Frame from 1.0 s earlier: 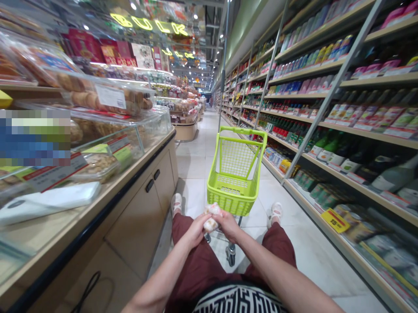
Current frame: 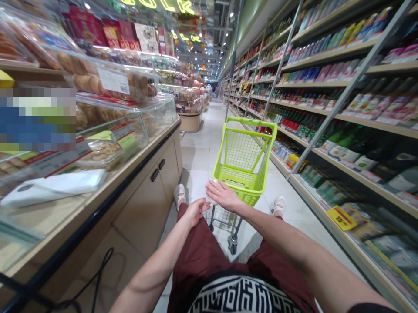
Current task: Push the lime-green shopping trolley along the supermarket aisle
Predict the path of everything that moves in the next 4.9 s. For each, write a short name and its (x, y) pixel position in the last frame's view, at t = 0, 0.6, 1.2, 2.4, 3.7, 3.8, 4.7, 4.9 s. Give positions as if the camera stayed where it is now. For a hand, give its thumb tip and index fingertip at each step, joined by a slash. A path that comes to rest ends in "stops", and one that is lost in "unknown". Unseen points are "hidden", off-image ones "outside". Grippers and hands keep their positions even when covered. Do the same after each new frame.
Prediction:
white patterned cloth: (212, 189) (227, 202) (227, 206) (256, 192) (226, 189) (228, 196) (247, 190) (249, 198)
left hand: (206, 200)/(207, 200) (228, 207)/(229, 202) (231, 208)/(231, 205) (233, 214)/(232, 206) (218, 205)/(217, 194) (219, 206)/(218, 194) (230, 210)/(231, 198) (234, 212)/(236, 200)
right hand: (215, 199)/(207, 195) (232, 200)/(229, 186) (228, 220)/(225, 200) (255, 204)/(247, 198) (225, 200)/(221, 195) (226, 205)/(223, 201) (248, 204)/(240, 198) (250, 209)/(244, 203)

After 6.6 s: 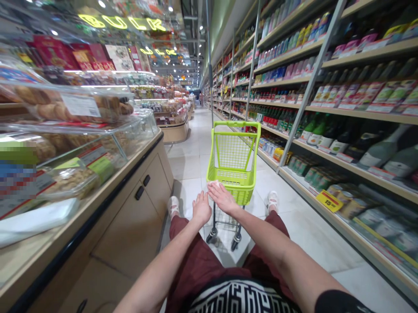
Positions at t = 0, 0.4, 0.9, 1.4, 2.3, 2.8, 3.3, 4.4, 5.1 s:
white patterned cloth: (214, 186) (220, 191) (234, 198) (241, 202) (249, 186) (254, 188) (233, 198) (250, 200) (269, 198)
left hand: (206, 207)/(206, 194) (207, 207)/(208, 195) (215, 209)/(219, 196) (225, 209)/(230, 197) (216, 193)/(221, 183) (220, 204)/(225, 190) (221, 206)/(224, 190) (243, 190)/(241, 189) (247, 195)/(248, 186)
right hand: (213, 197)/(207, 192) (222, 204)/(215, 199) (234, 208)/(228, 202) (243, 209)/(235, 204) (254, 191)/(247, 181) (261, 195)/(252, 183) (240, 203)/(230, 192) (255, 209)/(246, 194) (273, 204)/(265, 195)

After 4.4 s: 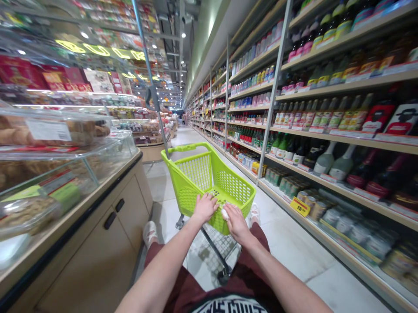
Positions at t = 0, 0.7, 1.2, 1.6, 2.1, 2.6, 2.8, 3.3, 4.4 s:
lime-green shopping trolley: (209, 190) (204, 190) (199, 193) (195, 193) (196, 196) (196, 197) (196, 196) (202, 198) (203, 195)
white patterned cloth: (225, 213) (242, 209) (236, 201) (245, 200) (230, 191) (217, 196) (226, 198) (209, 196) (211, 197)
left hand: (219, 205)/(217, 204) (222, 209)/(224, 200) (212, 210)/(216, 196) (203, 208)/(205, 193) (206, 211)/(209, 196) (210, 213)/(212, 196) (205, 210)/(206, 194) (204, 208)/(205, 194) (208, 199)/(208, 195)
right hand: (230, 221)/(222, 208) (245, 214)/(239, 207) (239, 206)/(234, 196) (247, 207)/(241, 195) (234, 202)/(228, 188) (224, 207)/(217, 194) (232, 208)/(224, 197) (215, 204)/(211, 193) (226, 206)/(223, 197)

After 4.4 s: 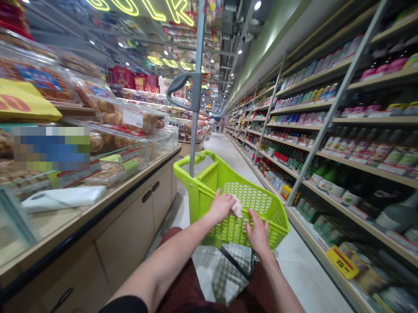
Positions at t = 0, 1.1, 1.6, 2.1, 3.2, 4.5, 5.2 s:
white patterned cloth: (236, 207) (212, 189) (226, 200) (211, 190) (232, 201) (250, 213) (274, 219)
left hand: (233, 208)/(235, 203) (212, 190)/(212, 190) (226, 200)/(226, 201) (213, 190)/(213, 192) (229, 204)/(233, 195) (212, 203)/(219, 190) (213, 204)/(219, 190)
right hand: (250, 222)/(248, 211) (250, 225)/(246, 212) (250, 226)/(246, 214) (250, 226)/(246, 214) (237, 209)/(235, 197) (254, 217)/(249, 207) (276, 224)/(271, 213)

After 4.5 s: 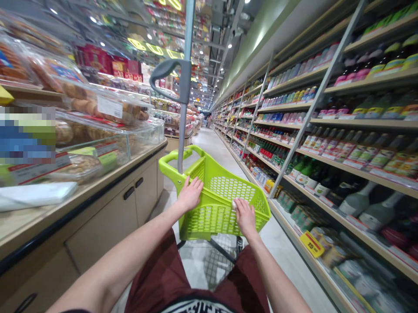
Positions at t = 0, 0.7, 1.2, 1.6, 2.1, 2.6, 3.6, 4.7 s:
white patterned cloth: (235, 205) (256, 210) (249, 209) (237, 209) (234, 210) (226, 213) (243, 208) (256, 206)
left hand: (198, 198)/(205, 184) (199, 198)/(205, 185) (198, 198)/(205, 185) (226, 203)/(223, 193) (230, 212)/(229, 206) (229, 203)/(230, 206) (211, 200)/(216, 193) (210, 204)/(217, 193)
right hand: (238, 209)/(234, 200) (257, 214)/(254, 205) (238, 209)/(236, 199) (244, 195)/(244, 187) (233, 205)/(237, 196) (229, 221)/(224, 212) (243, 213)/(243, 199) (257, 212)/(255, 203)

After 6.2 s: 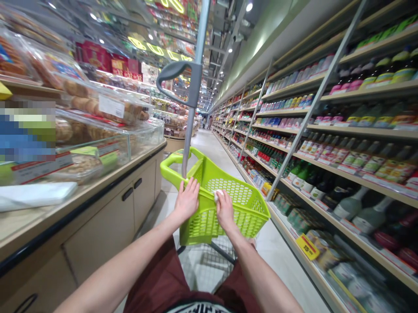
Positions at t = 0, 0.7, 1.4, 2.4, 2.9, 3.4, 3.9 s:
white patterned cloth: (217, 195) (220, 196) (237, 202) (253, 206) (238, 201) (215, 192) (202, 186)
left hand: (196, 198)/(200, 184) (205, 205)/(210, 191) (205, 208)/(212, 192) (205, 207)/(212, 193) (200, 203)/(205, 187) (197, 202)/(202, 187) (190, 199)/(195, 184)
right hand: (220, 201)/(217, 192) (223, 203)/(219, 194) (241, 210)/(235, 200) (255, 215)/(250, 204) (242, 212)/(236, 198) (220, 203)/(214, 191) (207, 197)/(201, 185)

